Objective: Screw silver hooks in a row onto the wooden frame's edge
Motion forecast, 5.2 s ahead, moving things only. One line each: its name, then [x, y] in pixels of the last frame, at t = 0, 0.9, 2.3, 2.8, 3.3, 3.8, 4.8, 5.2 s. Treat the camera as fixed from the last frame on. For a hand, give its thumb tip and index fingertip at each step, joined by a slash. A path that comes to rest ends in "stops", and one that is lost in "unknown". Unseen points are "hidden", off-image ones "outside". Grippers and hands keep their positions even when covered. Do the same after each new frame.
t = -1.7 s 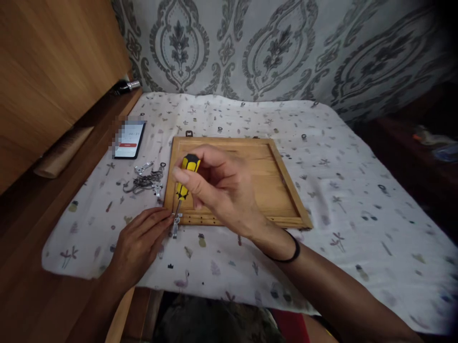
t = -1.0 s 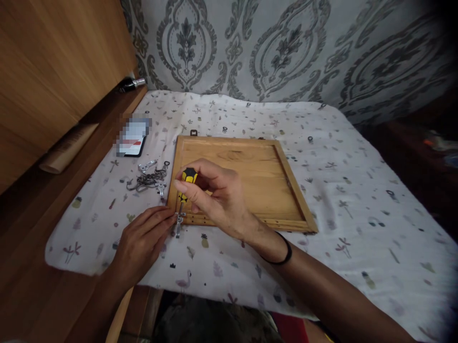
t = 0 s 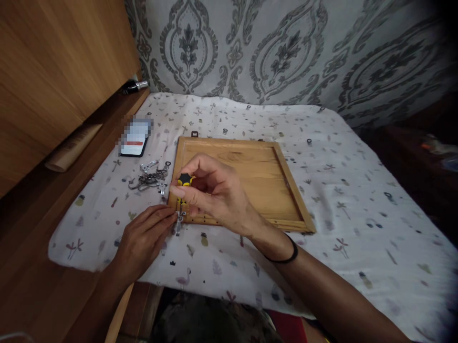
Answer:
yellow and black screwdriver: [183, 190] [183, 193] [182, 196] [182, 196] [177, 198] stops
right hand: [161, 194]/[183, 184] [162, 197]/[177, 187] [162, 206]/[173, 195] [163, 205]/[172, 194] [160, 210]/[170, 198] [156, 208]/[173, 193] [156, 209]/[174, 201] [157, 207]/[171, 197]

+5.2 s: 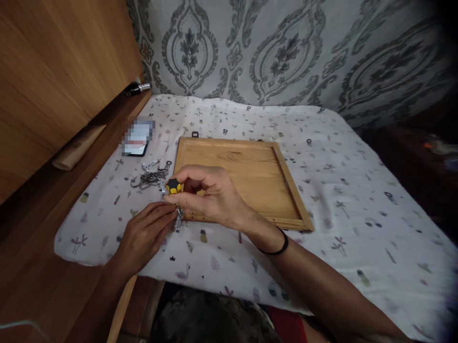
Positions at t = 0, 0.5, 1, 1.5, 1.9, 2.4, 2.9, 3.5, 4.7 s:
right hand: [157, 200]/[172, 193] [163, 184]/[176, 184] [162, 185]/[176, 190] [165, 183]/[176, 188] [160, 204]/[171, 188] [162, 200]/[167, 191] [160, 209]/[166, 199] [156, 207]/[160, 205] [154, 213]/[181, 201]

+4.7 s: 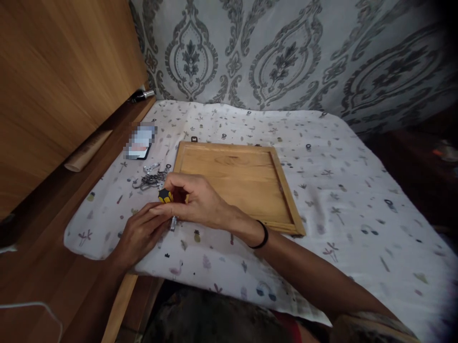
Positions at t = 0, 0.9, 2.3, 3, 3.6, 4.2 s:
right hand: [146, 211]/[172, 202] [151, 206]/[167, 207] [151, 212]/[146, 202] [124, 204]/[163, 217] [138, 166]/[166, 206] [126, 162]/[161, 218]

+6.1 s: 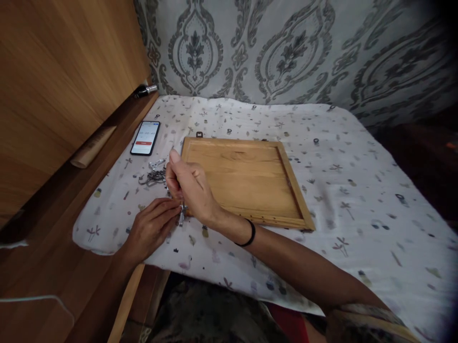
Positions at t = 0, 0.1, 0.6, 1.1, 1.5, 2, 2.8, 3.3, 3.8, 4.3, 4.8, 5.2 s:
yellow and black screwdriver: [180, 186] [180, 186] [182, 189] [182, 185] [182, 181] [187, 191] [181, 184] [181, 184] [181, 184] [181, 184] [195, 190] [200, 195]
left hand: [176, 215]/[186, 212] [176, 215]/[186, 212] [154, 183]/[155, 175] [200, 151]/[206, 162] [204, 153]/[207, 161] [197, 153]/[202, 162] [177, 199]/[183, 188] [177, 212]/[185, 208] [178, 212]/[187, 208] [168, 184]/[173, 183] [210, 143]/[210, 163] [222, 161]/[219, 173]
right hand: [168, 144]/[177, 191] [170, 145]/[177, 194] [192, 154]/[157, 159] [205, 165]/[165, 167] [191, 216]/[184, 213] stops

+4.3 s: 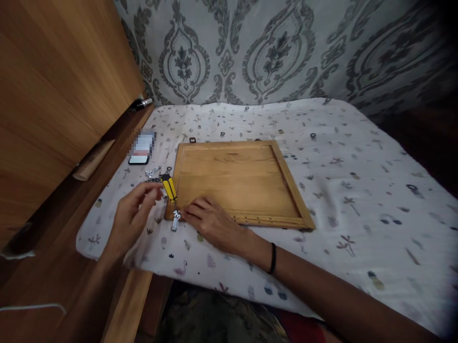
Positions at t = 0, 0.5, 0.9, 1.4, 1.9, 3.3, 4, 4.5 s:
yellow and black screwdriver: [170, 189] [173, 194] [177, 198] [170, 192] [169, 193] [166, 193] [169, 190] [174, 197]
left hand: [157, 190]/[164, 189] [184, 149]/[189, 168] [195, 165]/[199, 176] [176, 153]/[179, 162] [174, 152]/[176, 162] [163, 149]/[171, 166] [169, 148]/[178, 170] [166, 148]/[175, 172]

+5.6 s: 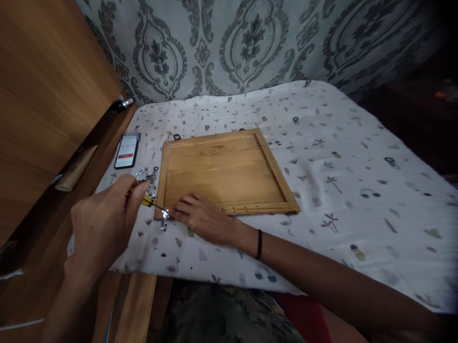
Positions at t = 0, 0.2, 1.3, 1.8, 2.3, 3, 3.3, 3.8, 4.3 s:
left hand: [148, 183]/[139, 197] [148, 184]/[136, 202] [147, 188]/[139, 191] [146, 191]/[142, 196] [147, 190]/[140, 197] [152, 190]/[144, 195] stops

